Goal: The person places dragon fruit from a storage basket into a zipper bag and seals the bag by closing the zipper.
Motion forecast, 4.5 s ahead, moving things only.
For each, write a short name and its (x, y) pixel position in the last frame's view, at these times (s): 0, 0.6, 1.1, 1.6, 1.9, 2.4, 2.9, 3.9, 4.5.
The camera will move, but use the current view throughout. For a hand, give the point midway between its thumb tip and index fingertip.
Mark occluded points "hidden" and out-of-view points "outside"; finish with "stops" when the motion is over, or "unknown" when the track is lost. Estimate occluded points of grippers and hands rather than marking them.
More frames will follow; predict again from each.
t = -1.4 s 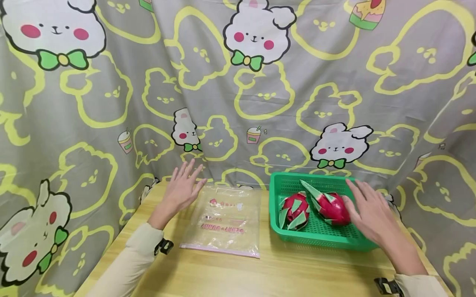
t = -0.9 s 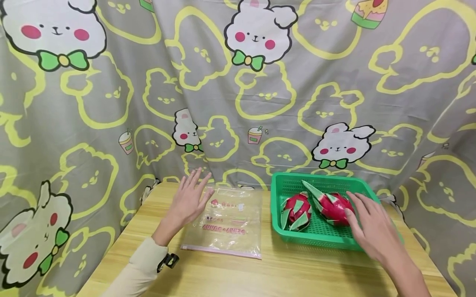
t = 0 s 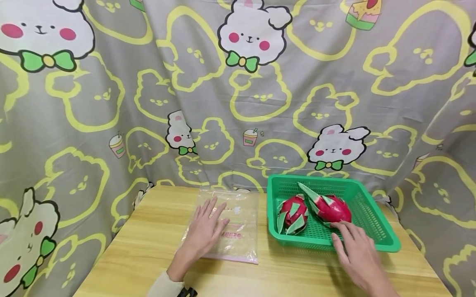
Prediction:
left hand: (226, 213) (230, 223) (231, 235) (227, 247) (226, 253) (222, 255) (223, 252) (224, 239) (225, 230)
right hand: (334, 231) (326, 237) (324, 243) stops

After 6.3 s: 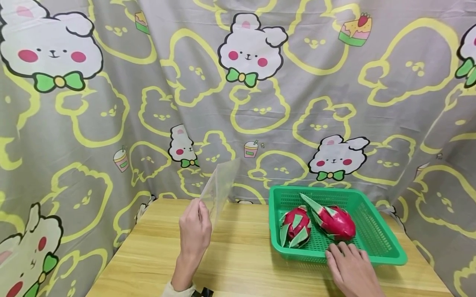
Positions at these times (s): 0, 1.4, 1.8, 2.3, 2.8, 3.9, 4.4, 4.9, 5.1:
clear zipper bag: (219, 191) (224, 194) (225, 196) (225, 198) (225, 209) (230, 203) (228, 201) (229, 206) (231, 206)
left hand: (203, 210) (209, 213) (212, 212) (214, 214) (212, 213) (204, 211) (190, 208) (203, 207) (212, 209)
right hand: (330, 258) (262, 220) (243, 216) (232, 218) (241, 217) (260, 202) (266, 203) (258, 205) (255, 205)

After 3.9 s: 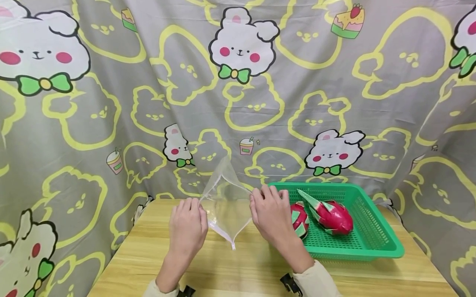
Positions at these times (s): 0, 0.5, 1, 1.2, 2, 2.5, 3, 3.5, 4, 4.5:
clear zipper bag: (225, 202) (223, 201) (224, 206) (226, 206) (217, 211) stops
left hand: (199, 211) (185, 209) (198, 207) (207, 209) (181, 210) (195, 206) (186, 201) (192, 201) (195, 200) (196, 195)
right hand: (255, 200) (262, 201) (253, 204) (250, 204) (257, 210) (249, 209) (256, 208) (249, 207) (245, 207) (253, 209)

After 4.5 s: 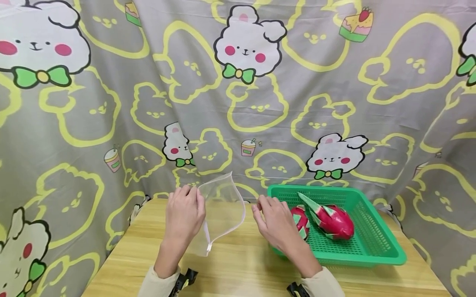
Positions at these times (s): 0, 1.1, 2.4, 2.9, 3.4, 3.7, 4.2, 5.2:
dragon fruit with long green tip: (334, 222) (334, 222) hidden hidden (335, 219) (335, 217) (338, 211) (344, 210)
left hand: (197, 197) (193, 205) (193, 206) (192, 206) (194, 205) (195, 206) stops
right hand: (256, 212) (292, 194) unknown

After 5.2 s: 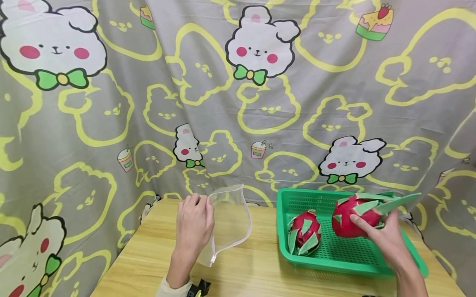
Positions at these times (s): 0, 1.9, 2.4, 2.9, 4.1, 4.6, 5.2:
dragon fruit with long green tip: (359, 217) (351, 216) (342, 215) (336, 215) (311, 212) (292, 221) (263, 223)
left hand: (207, 207) (211, 206) (211, 206) (211, 207) (214, 209) (214, 208) (219, 210)
right hand: (371, 205) (374, 211) (367, 210) (361, 210) (341, 205) (319, 210) (289, 219)

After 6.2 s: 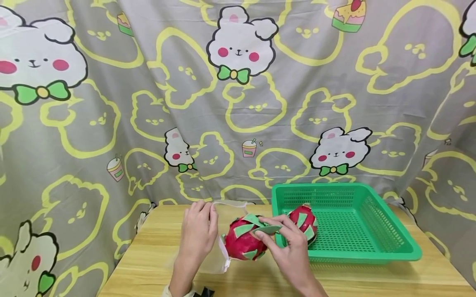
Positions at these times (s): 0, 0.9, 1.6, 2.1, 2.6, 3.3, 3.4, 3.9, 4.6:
clear zipper bag: (216, 238) (221, 239) (222, 239) (224, 241) (227, 240) (220, 236) stops
dragon fruit with long green tip: (247, 238) (243, 236) (236, 243) (235, 253) (234, 246) (218, 248) stops
right hand: (258, 230) (259, 229) (238, 234) (244, 240) (249, 233) (224, 240) (224, 238) (224, 234) (235, 238)

